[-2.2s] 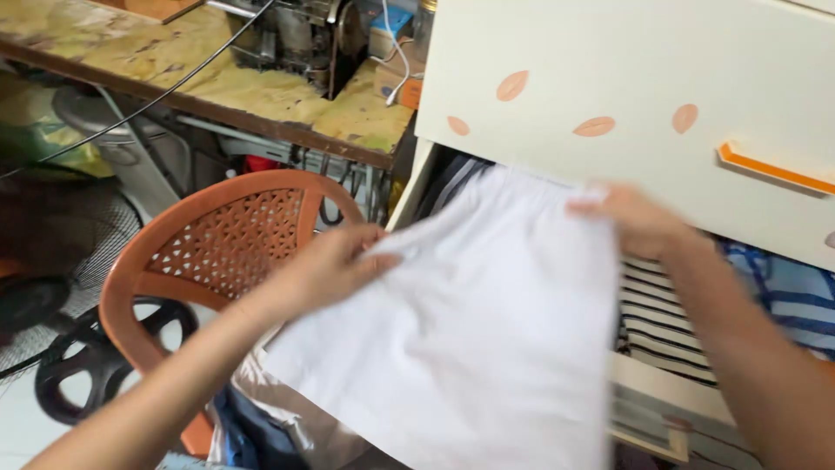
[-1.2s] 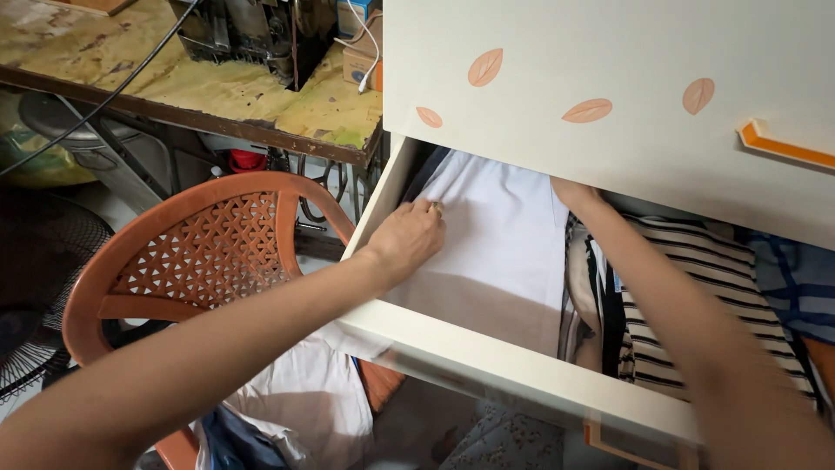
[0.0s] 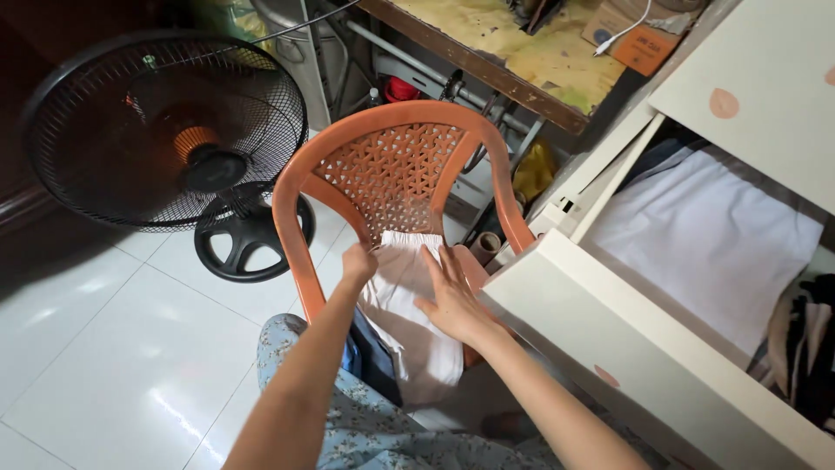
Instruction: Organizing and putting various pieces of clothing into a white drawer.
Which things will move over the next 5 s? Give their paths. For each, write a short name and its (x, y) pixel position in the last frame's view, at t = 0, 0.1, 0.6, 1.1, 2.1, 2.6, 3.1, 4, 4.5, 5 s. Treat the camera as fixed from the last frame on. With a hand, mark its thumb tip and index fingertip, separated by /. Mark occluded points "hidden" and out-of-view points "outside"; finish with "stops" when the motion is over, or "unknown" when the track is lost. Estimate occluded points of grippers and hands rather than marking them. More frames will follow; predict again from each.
white drawstring shorts: (415, 313) (414, 309) (408, 320) (405, 335) (499, 191) (608, 290) (598, 290) stops
left hand: (372, 251)/(372, 245) (376, 258)/(373, 251) (395, 271)/(389, 268) (397, 297)/(395, 283) (344, 195)/(353, 179) (454, 193)/(446, 196) (476, 167)/(462, 164) (467, 164)/(459, 162) (461, 165)/(449, 173) (452, 158)/(455, 165)
right hand: (417, 297)/(424, 244) (416, 301)/(425, 247) (419, 295)/(427, 244) (400, 286)/(405, 264) (618, 47)/(659, 64) (792, 194)/(789, 210) (770, 234)/(751, 238) (785, 229)/(772, 238) stops

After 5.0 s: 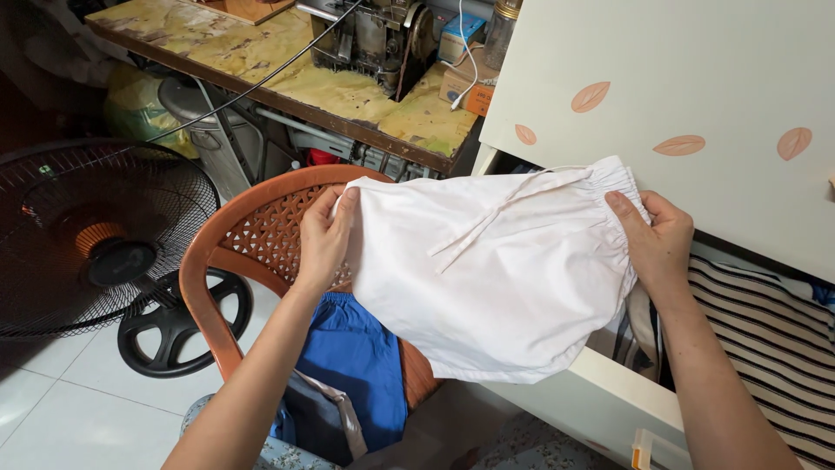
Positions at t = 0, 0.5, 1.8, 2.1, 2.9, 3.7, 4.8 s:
white drawstring shorts: (489, 272) (492, 273) (508, 284) (511, 271) (515, 264) (518, 264) (581, 328)
left hand: (355, 193)/(363, 199) (356, 199)/(357, 192) (552, 185)/(546, 182) (540, 169)/(534, 170) (539, 159)/(526, 168) (543, 169)/(527, 168) (422, 350)/(452, 333)
right hand: (613, 198)/(611, 203) (616, 198)/(614, 205) (666, 189)/(608, 214) (673, 185)/(607, 200) (606, 212)/(598, 193) (612, 208)/(604, 191) (733, 218)/(699, 224)

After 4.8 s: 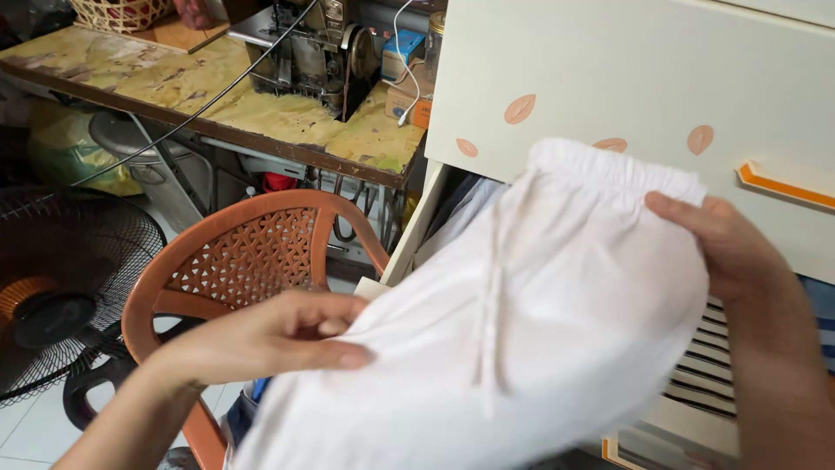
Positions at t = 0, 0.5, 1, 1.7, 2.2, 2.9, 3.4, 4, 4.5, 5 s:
white drawstring shorts: (522, 320) (530, 306) (510, 262) (502, 265) (506, 265) (493, 280) (491, 280) (488, 282) (488, 282) (496, 265)
left hand: (364, 360)/(397, 340) (430, 282)/(442, 272) (418, 267)/(422, 258) (398, 283)/(421, 250) (441, 282)/(445, 255) (398, 279)/(400, 266) (416, 297)/(415, 289) (423, 294)/(421, 293) (426, 291)/(427, 290) (484, 238)/(489, 231)
right hand: (647, 203)/(623, 211) (585, 219)/(578, 211) (571, 180)/(575, 173) (520, 199)/(549, 172) (490, 197)/(509, 167) (468, 209)/(483, 171) (464, 207)/(479, 170) (463, 208)/(478, 170) (465, 207)/(479, 169) (471, 207)/(480, 161)

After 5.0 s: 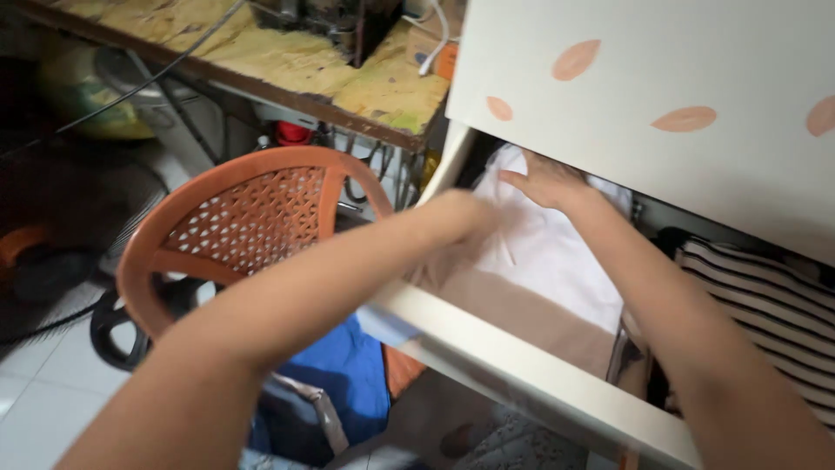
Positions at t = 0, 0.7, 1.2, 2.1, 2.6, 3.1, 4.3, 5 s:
white drawstring shorts: (535, 261) (544, 245) (544, 245) (544, 245) (544, 245) (544, 245) hidden hidden
bright blue shorts: (339, 372) (358, 353) (342, 321) (288, 253) (448, 198) (565, 336) (550, 262) (535, 292)
left hand: (527, 235)/(533, 226) (327, 280)/(324, 281) (331, 267)/(328, 254) (245, 251)/(251, 226) (135, 202)/(211, 135) (438, 284)/(434, 260) (487, 235)/(495, 208) (517, 250)/(527, 162)
right hand: (510, 188)/(526, 132) (368, 205)/(385, 204) (349, 205)/(365, 203) (387, 147)/(387, 124) outside (650, 245)/(632, 231) (587, 161)/(592, 141) (553, 190)/(583, 161)

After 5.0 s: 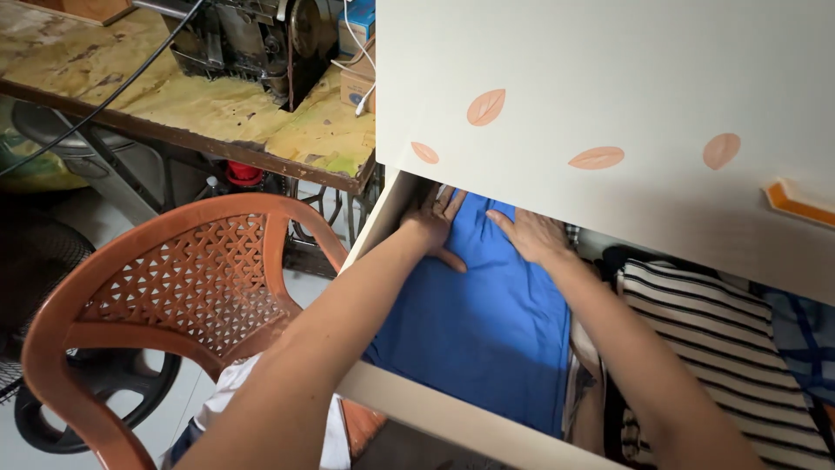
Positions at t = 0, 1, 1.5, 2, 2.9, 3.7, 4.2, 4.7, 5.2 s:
bright blue shorts: (483, 320) (499, 265) stops
white elastic-waist shorts: (241, 385) (241, 385) (241, 385) (277, 403) (274, 335) (287, 334) (303, 334) (303, 343) (284, 332)
navy and blue shorts: outside outside outside outside (268, 433) (272, 387) (271, 379) (253, 377) (253, 377)
left hand: (462, 276)/(464, 185) (400, 289)/(399, 269) (266, 318)/(260, 314) (285, 378)/(251, 382) (280, 338)/(241, 334) (259, 322)/(246, 302) (295, 321)/(269, 298) (296, 289)/(278, 278) (377, 258)/(331, 192)
right hand: (490, 212)/(518, 180) (419, 248)/(426, 226) (276, 265)/(297, 258) (279, 259)/(299, 263) (279, 260)/(296, 264) (280, 258)/(300, 266) (277, 256)/(295, 264) (278, 257)/(296, 265) (359, 246)/(366, 186)

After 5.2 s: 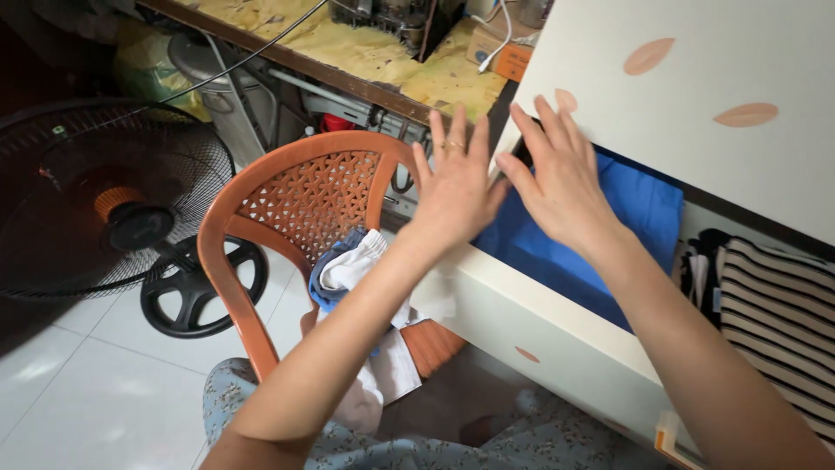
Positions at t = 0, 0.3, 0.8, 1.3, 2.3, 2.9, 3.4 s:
left hand: (504, 183)/(477, 117) (551, 235)/(529, 149) (563, 235)/(530, 140) (563, 231)/(532, 137) (555, 231)/(527, 140) stops
right hand: (502, 163)/(517, 111) (548, 212)/(581, 152) (556, 204)/(612, 148) (550, 206)/(605, 146) (549, 204)/(596, 148) stops

